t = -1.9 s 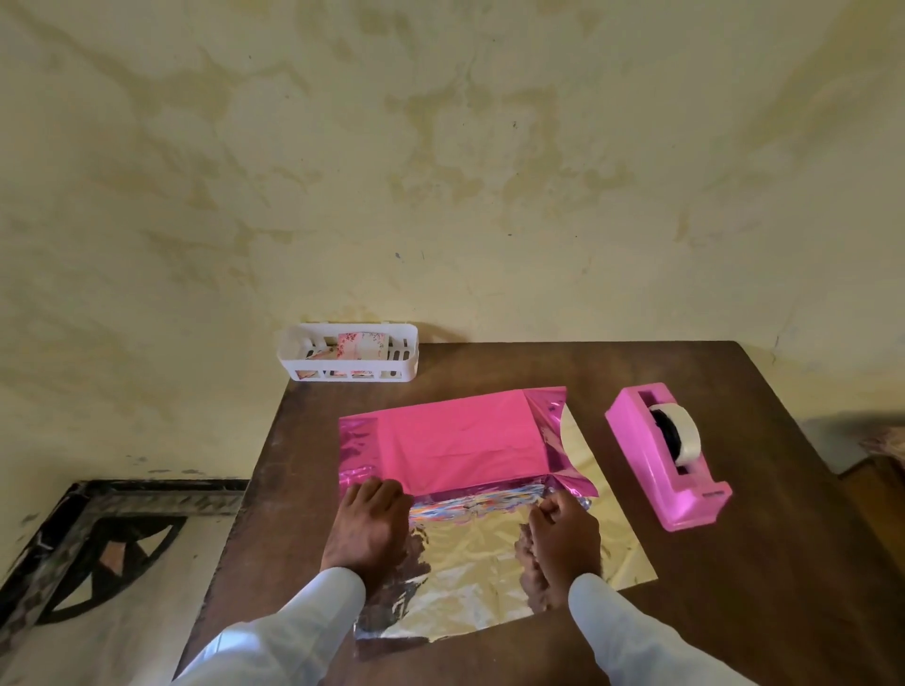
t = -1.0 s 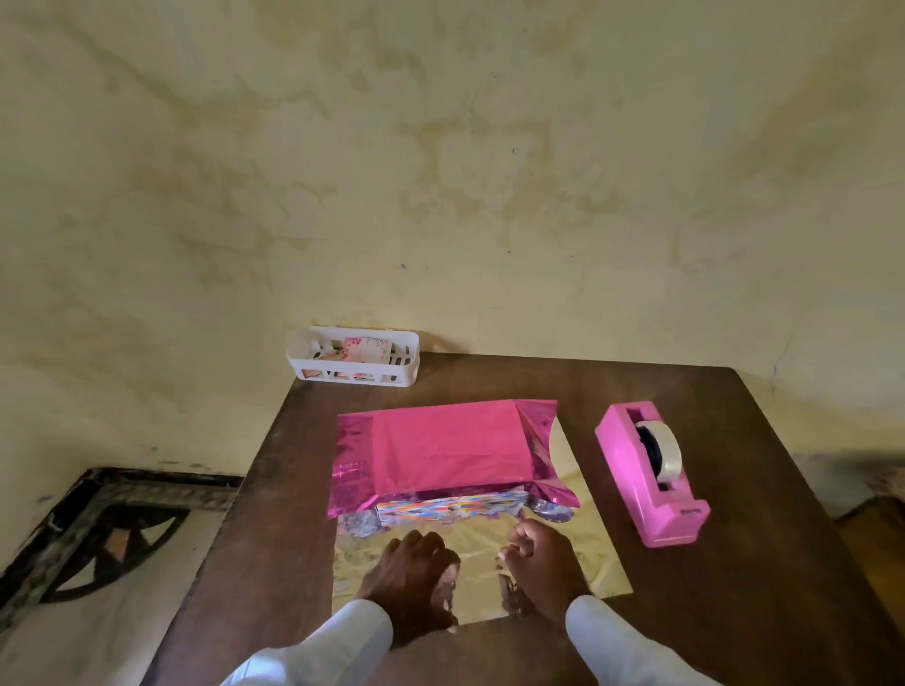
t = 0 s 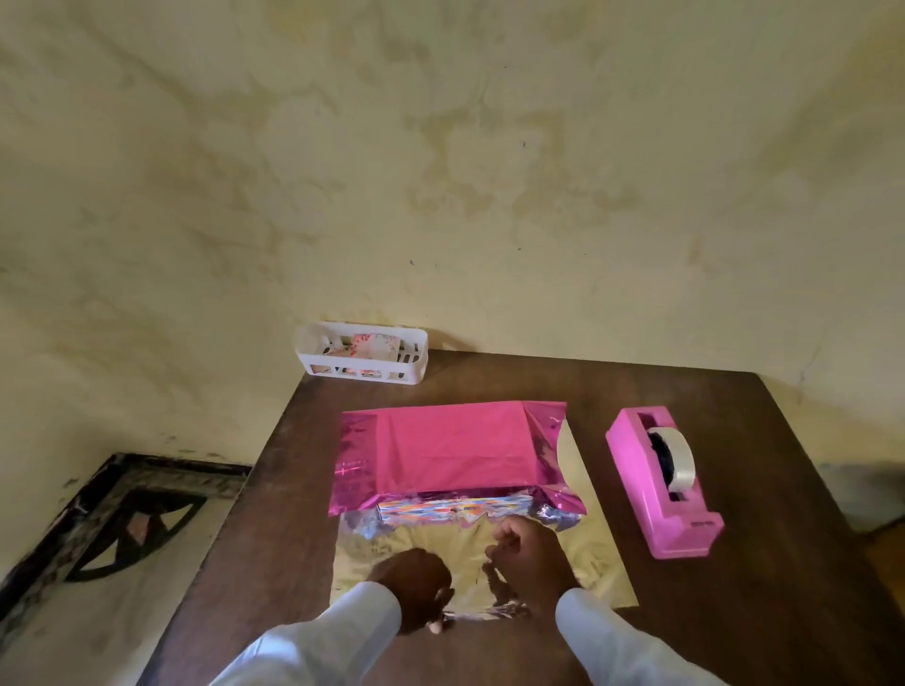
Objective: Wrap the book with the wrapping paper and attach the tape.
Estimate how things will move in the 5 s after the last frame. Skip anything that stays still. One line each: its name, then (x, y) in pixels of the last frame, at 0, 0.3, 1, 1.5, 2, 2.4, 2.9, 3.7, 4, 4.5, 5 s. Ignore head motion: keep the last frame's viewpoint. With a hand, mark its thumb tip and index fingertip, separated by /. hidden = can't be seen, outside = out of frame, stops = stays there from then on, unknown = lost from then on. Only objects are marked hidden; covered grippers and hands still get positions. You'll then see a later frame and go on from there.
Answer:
shiny pink wrapping paper: (464, 502) (460, 493) (456, 452) (463, 445) (464, 454) (474, 511) (509, 523) (500, 516) (501, 515) (495, 500) (493, 493)
left hand: (446, 599)/(431, 607) (439, 594)/(437, 584) (425, 442)/(430, 443) (430, 440)/(426, 432) (428, 446)/(428, 440) (420, 509)/(427, 510) (431, 433)/(420, 433) (380, 425)/(363, 422) (390, 420)/(379, 433) (402, 433)/(404, 413) (459, 529)/(472, 467)
right hand: (490, 550)/(493, 542) (467, 614)/(470, 538) (510, 441)/(500, 438) (461, 477)/(480, 461) (448, 478)/(487, 480) (457, 461)/(483, 431) (406, 540)/(449, 451) (473, 559)/(431, 484) (480, 556)/(429, 488) (479, 548)/(429, 483) (486, 581)/(507, 507)

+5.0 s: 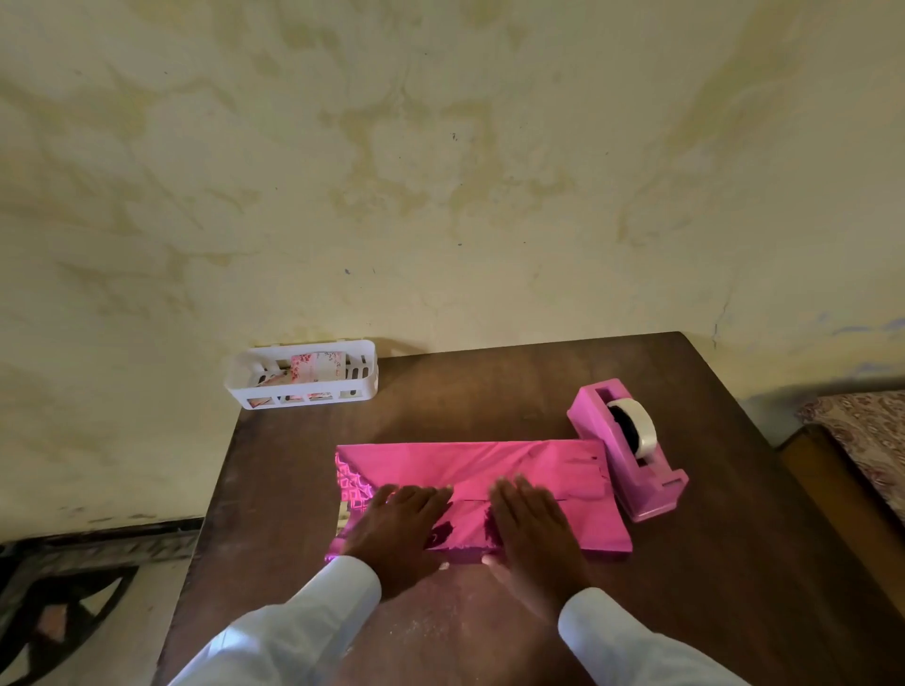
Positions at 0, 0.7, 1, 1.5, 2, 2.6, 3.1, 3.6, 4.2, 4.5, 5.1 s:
shiny pink wrapping paper: (478, 498) (447, 475) (445, 475) (444, 478) (446, 480) (445, 482) (444, 478) (445, 477) stops
piece of clear tape: hidden hidden hidden hidden hidden hidden hidden (674, 494) (678, 511) (661, 504) (506, 433)
left hand: (451, 545)/(453, 476) (488, 513)/(483, 469) (490, 510)/(494, 468) (482, 510)/(512, 457) (480, 511)/(517, 457) (481, 508)/(518, 455) (485, 503)/(518, 454) (482, 502)/(515, 440) (481, 502)/(515, 441) (479, 506)/(511, 443) (484, 526)/(489, 494)
right hand: (487, 588)/(493, 508) (486, 547)/(507, 493) (512, 543)/(519, 488) (543, 533)/(546, 496) (674, 454)/(674, 464) (657, 468)/(658, 472) (675, 485)/(668, 496) (678, 493)/(670, 502) (671, 514)/(667, 520) (654, 509)/(647, 519) (499, 433)/(494, 439)

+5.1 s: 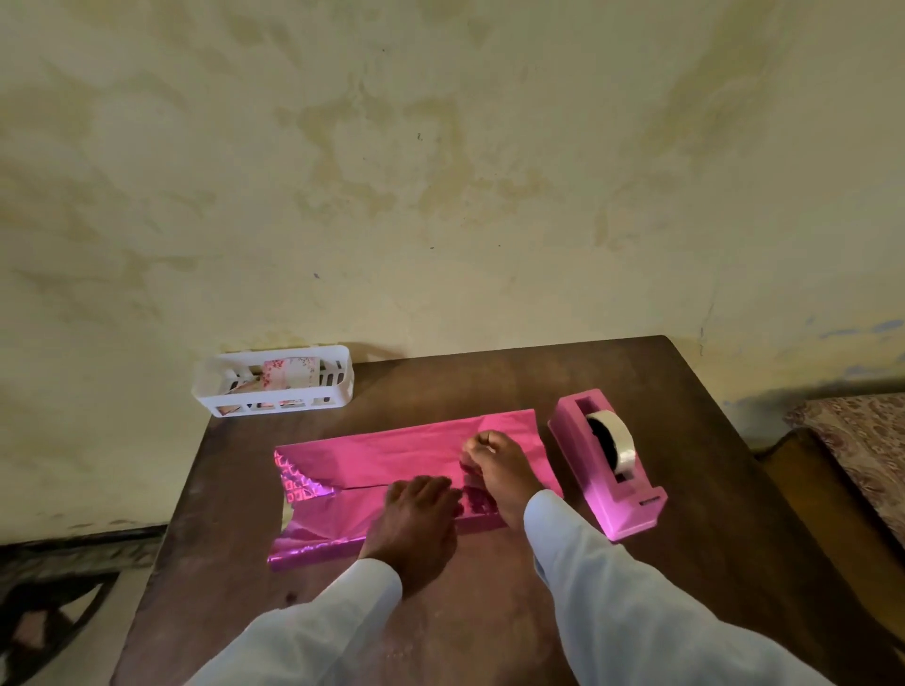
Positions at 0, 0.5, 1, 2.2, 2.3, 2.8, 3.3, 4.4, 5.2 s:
piece of clear tape: (475, 444) (486, 453) (493, 463) (491, 461) (489, 463) (488, 465) (486, 471) (495, 478) hidden
left hand: (451, 541)/(457, 507) (420, 497)/(399, 498) (479, 525)/(476, 463) (480, 514)/(467, 449) (481, 516)/(466, 449) (481, 513)/(463, 448) (480, 513)/(462, 446) (479, 513)/(463, 448) (430, 552)/(410, 495)
right hand: (469, 444)/(463, 451) (486, 447)/(477, 456) (512, 452)/(501, 457) (492, 460)/(502, 443) (491, 460)/(501, 445) (481, 460)/(508, 449) (499, 464)/(521, 441) (495, 474)/(522, 445) (555, 495)/(566, 488)

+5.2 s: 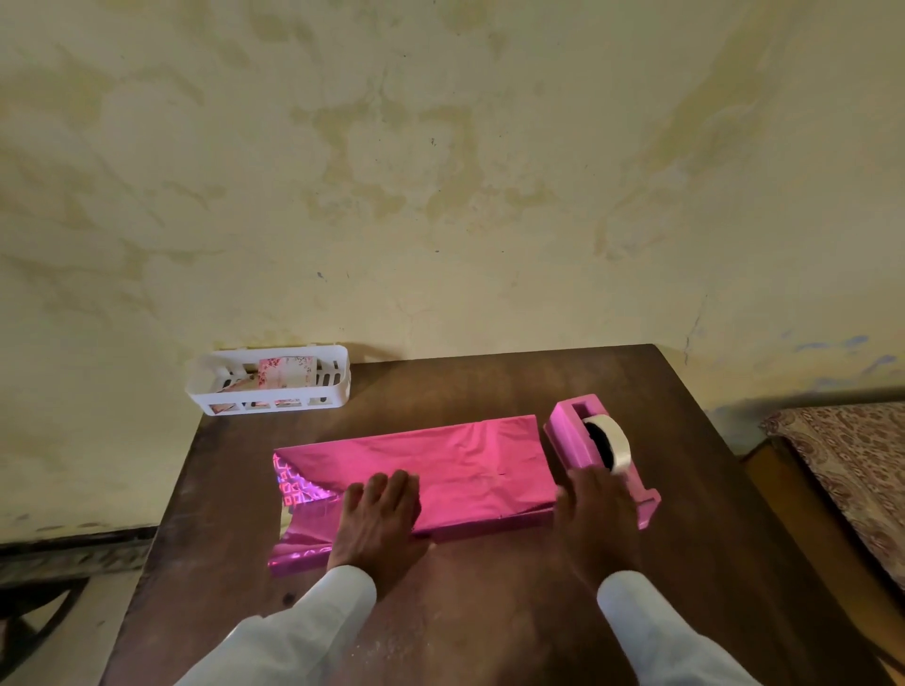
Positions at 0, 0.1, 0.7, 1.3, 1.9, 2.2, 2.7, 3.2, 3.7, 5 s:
piece of clear tape: hidden hidden hidden hidden (648, 514) (650, 514) (652, 511) (609, 507) (431, 465) (372, 488)
left hand: (432, 552)/(411, 496) (434, 551)/(408, 498) (549, 515)/(552, 486) (632, 510)/(626, 495) (634, 507)/(626, 492) (634, 510)/(627, 496) (538, 492)/(534, 485) (399, 524)/(375, 458) (385, 533)/(366, 508) (366, 564)/(352, 511)
right hand: (556, 497)/(566, 489) (601, 482)/(605, 486) (624, 484)/(628, 493) (651, 483)/(649, 494) (647, 510)/(644, 524) (642, 511)/(644, 522) (644, 513)/(646, 521) (602, 508)/(595, 514) (429, 468)/(421, 475) (370, 479)/(393, 470)

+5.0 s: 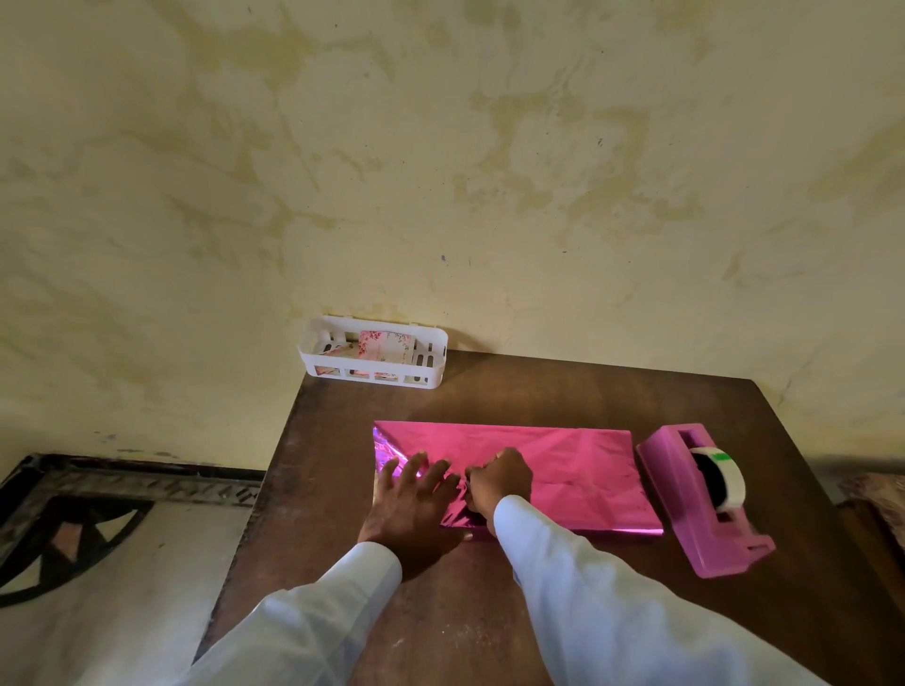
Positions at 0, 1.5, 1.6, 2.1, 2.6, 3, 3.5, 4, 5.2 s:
piece of clear tape: (468, 475) (471, 490) (472, 495) hidden hidden hidden hidden hidden hidden
left hand: (462, 549)/(446, 494) (467, 537)/(447, 487) (467, 542)/(445, 498) (465, 544)/(435, 505) (486, 500)/(476, 466) (471, 500)/(448, 498) (586, 551)/(573, 536) (662, 553)/(657, 544) (638, 521)/(632, 510)
right hand: (469, 466)/(489, 462) (466, 492)/(495, 482) (475, 499)/(502, 479) (481, 521)/(497, 522) (505, 549)/(516, 533) (530, 557)/(542, 542) (725, 534)/(720, 542) (750, 520)/(746, 533) (751, 548)/(751, 555)

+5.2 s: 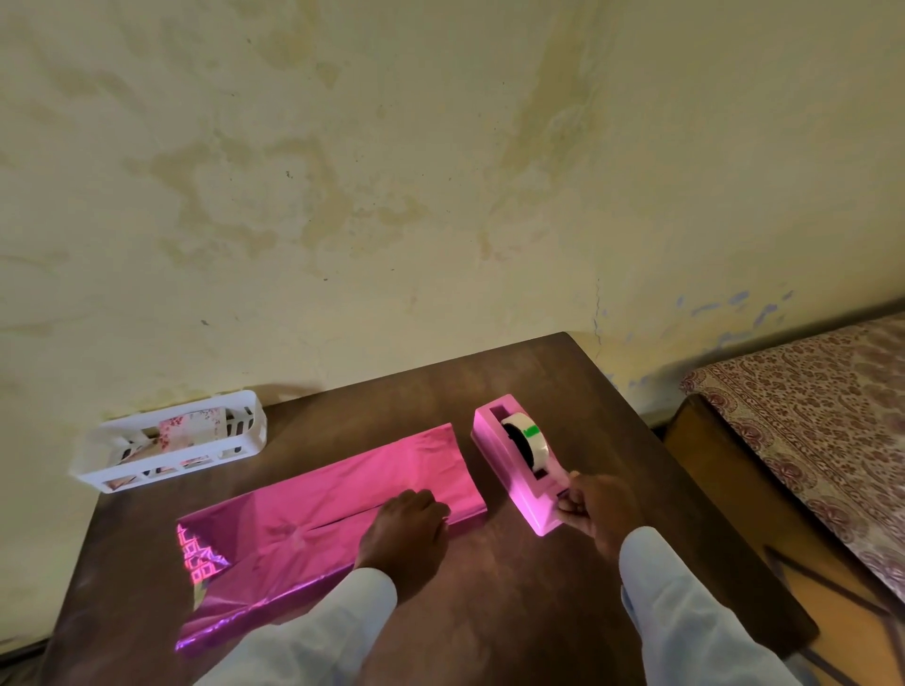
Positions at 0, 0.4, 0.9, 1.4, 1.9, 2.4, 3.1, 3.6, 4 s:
piece of clear tape: (566, 482) (574, 498) (590, 550) (435, 495) (369, 499) (360, 504) (356, 514) stops
left hand: (449, 511)/(451, 501) (432, 521)/(437, 506) (415, 550)/(419, 527) (356, 549)/(334, 485) (359, 561)/(345, 516) (354, 562)/(344, 509) (351, 563)/(341, 510) (347, 563)/(341, 505) (342, 559)/(332, 499)
right hand: (561, 489)/(561, 497) (572, 506)/(566, 512) (586, 553)/(583, 552) (437, 495)/(436, 473) (368, 499)/(368, 481) (364, 498)/(381, 473) (371, 497)/(391, 465) (361, 505)/(392, 470) (356, 507)/(386, 479)

